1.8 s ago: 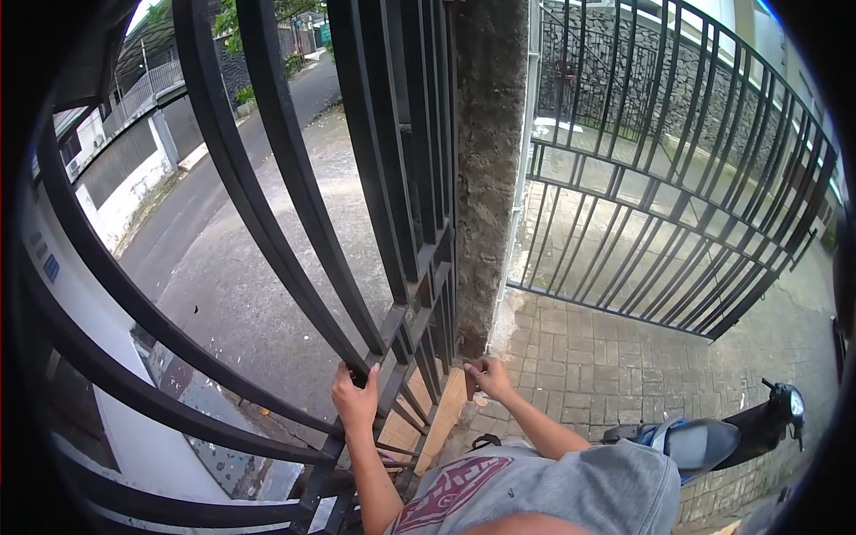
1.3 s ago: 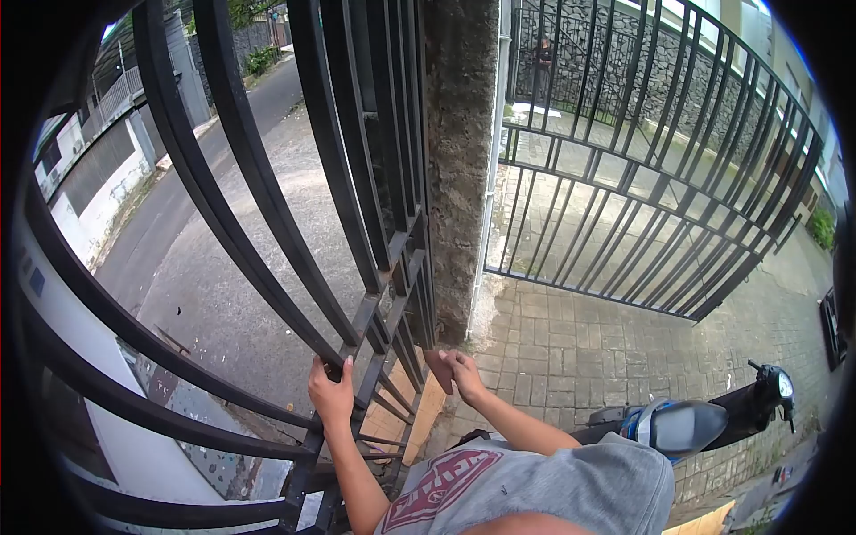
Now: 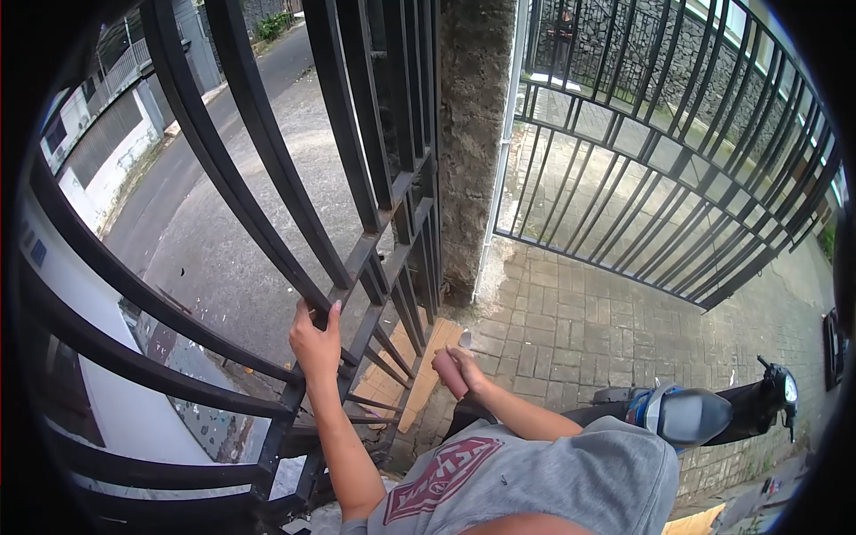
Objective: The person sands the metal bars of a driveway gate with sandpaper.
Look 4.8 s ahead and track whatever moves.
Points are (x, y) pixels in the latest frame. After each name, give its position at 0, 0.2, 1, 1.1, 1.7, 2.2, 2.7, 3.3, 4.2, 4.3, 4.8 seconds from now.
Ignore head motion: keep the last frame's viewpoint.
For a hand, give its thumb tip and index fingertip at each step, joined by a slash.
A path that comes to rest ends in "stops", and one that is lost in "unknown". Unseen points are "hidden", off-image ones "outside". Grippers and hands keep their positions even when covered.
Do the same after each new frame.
reddish-brown sandpaper sheet: (449, 374) (440, 378) (498, 254) (504, 247) (463, 298) (428, 311) (427, 274) (453, 259) stops
left hand: (336, 306)/(318, 301) (336, 306)/(317, 301) (317, 302)/(293, 304) (320, 304)/(296, 308) (457, 319)/(448, 317) (447, 312)/(434, 308) (438, 274)/(433, 277) (461, 257)/(462, 262) (452, 262)/(458, 266) stops
right hand: (448, 348)/(436, 355) (435, 349)/(424, 361) (497, 237)/(488, 245) (503, 230)/(494, 238) (469, 275)/(456, 282) (439, 297)/(427, 316) (437, 262)/(439, 284) (463, 251)/(463, 275) (464, 249)/(469, 268) (465, 248)/(470, 266) (461, 253)/(462, 262)

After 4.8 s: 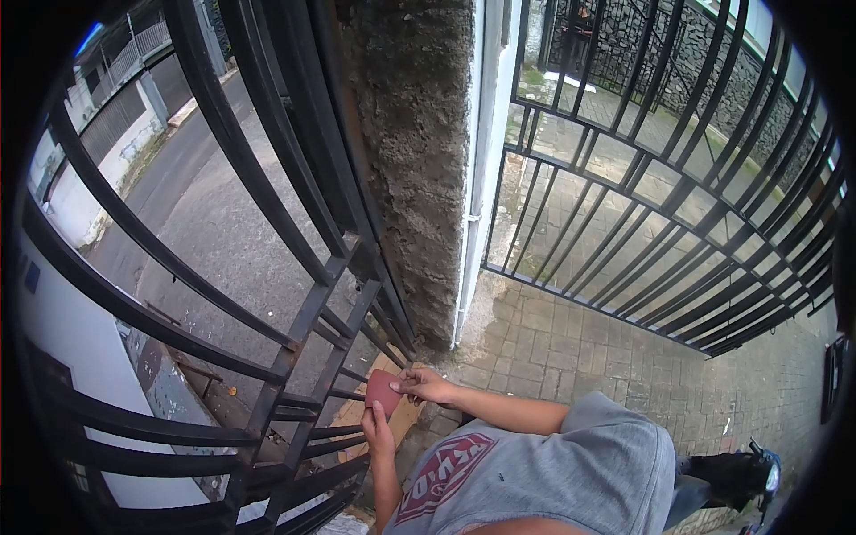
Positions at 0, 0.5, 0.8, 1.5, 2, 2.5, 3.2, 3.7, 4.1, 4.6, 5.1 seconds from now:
left hand: (375, 402)/(385, 398) (384, 408)/(378, 386) (389, 413)/(371, 382) (396, 412)/(375, 387) (392, 403)/(391, 386) (363, 421)/(369, 406) unknown
right hand: (393, 385)/(397, 390) (388, 388)/(387, 400) (390, 388)/(393, 401) (398, 389)/(398, 405) (402, 384)/(404, 395) (381, 385)/(389, 392) (184, 265)/(177, 191) (169, 289)/(173, 274) (172, 291)/(174, 274) unknown

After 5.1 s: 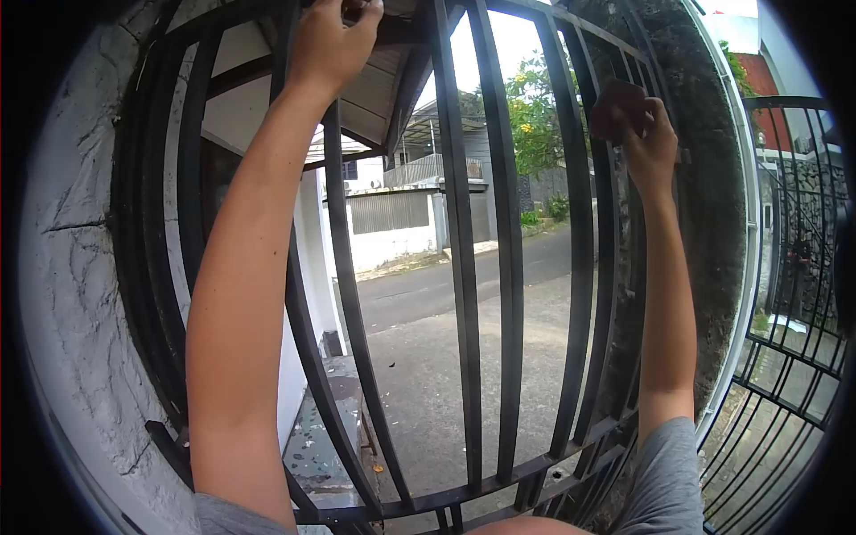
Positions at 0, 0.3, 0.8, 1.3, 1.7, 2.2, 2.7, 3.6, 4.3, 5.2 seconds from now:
reddish-brown sandpaper sheet: (619, 112) outside (497, 1) outside outside outside outside outside outside outside
left hand: (396, 9)/outside (353, 46)/(327, 52) (352, 62)/(346, 80) (351, 63)/(345, 87) (352, 66)/(351, 88) (352, 67)/(353, 85) (348, 62)/(343, 79) (352, 74)/(349, 77) stops
right hand: (623, 109)/(634, 102) (592, 4)/outside outside outside outside outside outside/(502, 1) (525, 2)/(524, 0) outside outside

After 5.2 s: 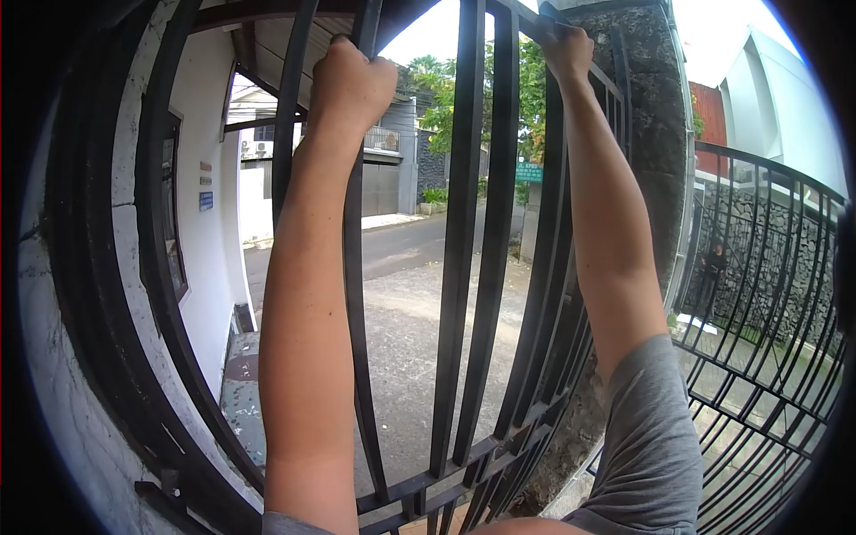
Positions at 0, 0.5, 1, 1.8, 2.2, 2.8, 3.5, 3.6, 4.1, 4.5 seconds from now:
reddish-brown sandpaper sheet: (552, 19) (552, 16) (571, 50) (593, 59) (614, 66) (600, 72) (598, 69) (598, 70) (584, 57) (579, 49)
right hand: (536, 20)/(541, 24) (540, 27)/(541, 23) (567, 43)/(561, 45) (595, 72)/(591, 70) (602, 76)/(597, 66) (597, 79)/(594, 72) (598, 72)/(593, 65) (584, 68)/(579, 61) (586, 65)/(580, 58) (577, 64)/(571, 68)

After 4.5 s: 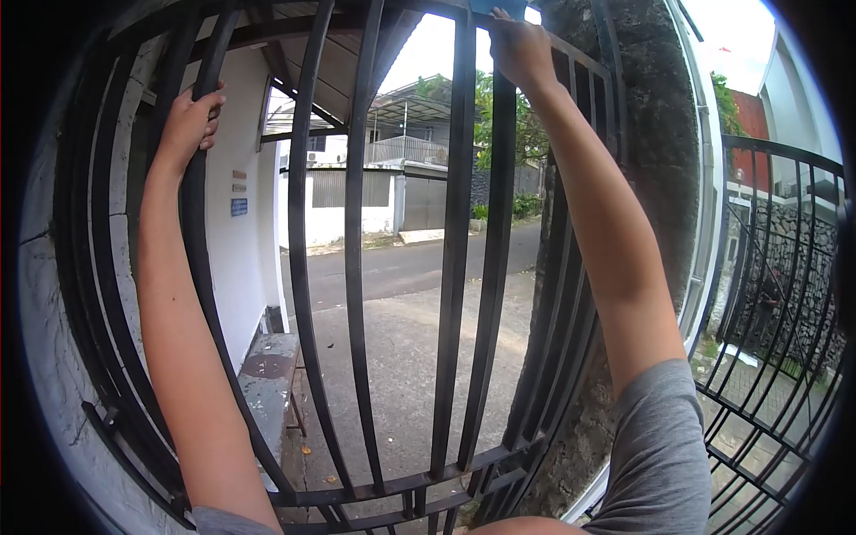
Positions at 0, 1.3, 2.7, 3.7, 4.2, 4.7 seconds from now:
reddish-brown sandpaper sheet: (498, 9) outside outside outside outside outside
left hand: (221, 96)/(226, 88) outside outside outside outside outside
right hand: (497, 28)/(497, 36) outside outside outside outside outside

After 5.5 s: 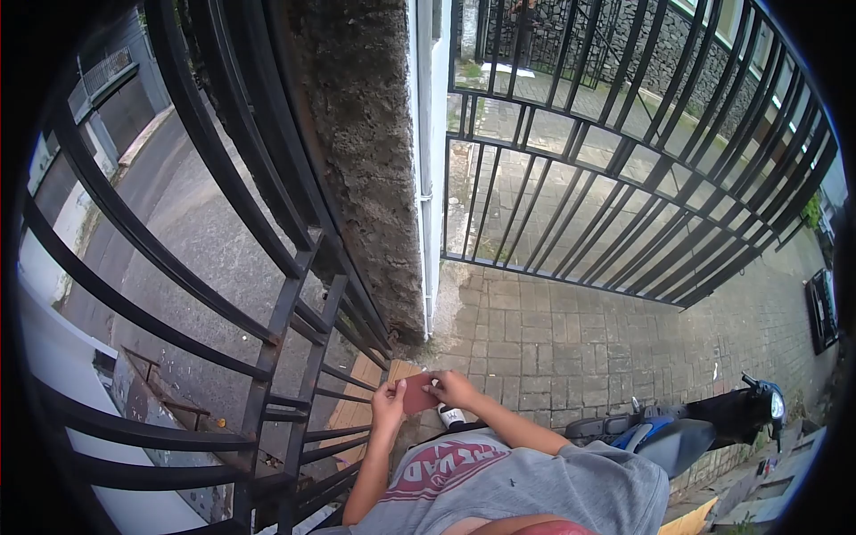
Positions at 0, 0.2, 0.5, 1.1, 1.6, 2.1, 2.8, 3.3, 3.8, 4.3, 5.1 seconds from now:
reddish-brown sandpaper sheet: (419, 393) (414, 394) (415, 393) (407, 391) (405, 390) (396, 393) (408, 392) (412, 391) (407, 405) (386, 429) (359, 442)
left hand: (404, 383)/(403, 391) (400, 382)/(401, 389) (402, 379)/(397, 389) (396, 376)/(388, 385) (388, 374)/(387, 383) (359, 377)/(401, 374) (396, 375)/(410, 369) (400, 379)/(412, 373) (381, 394)/(409, 387) (355, 413)/(392, 401) (335, 422)/(337, 412)
right hand: (425, 388)/(429, 380) (420, 386)/(423, 382) (413, 379)/(415, 373) (403, 376)/(407, 371) (408, 387)/(414, 389) (401, 393)/(399, 392) (416, 392)/(426, 388) (420, 400)/(422, 393) (413, 404)/(421, 395) (392, 425)/(397, 426) (369, 445)/(378, 455)

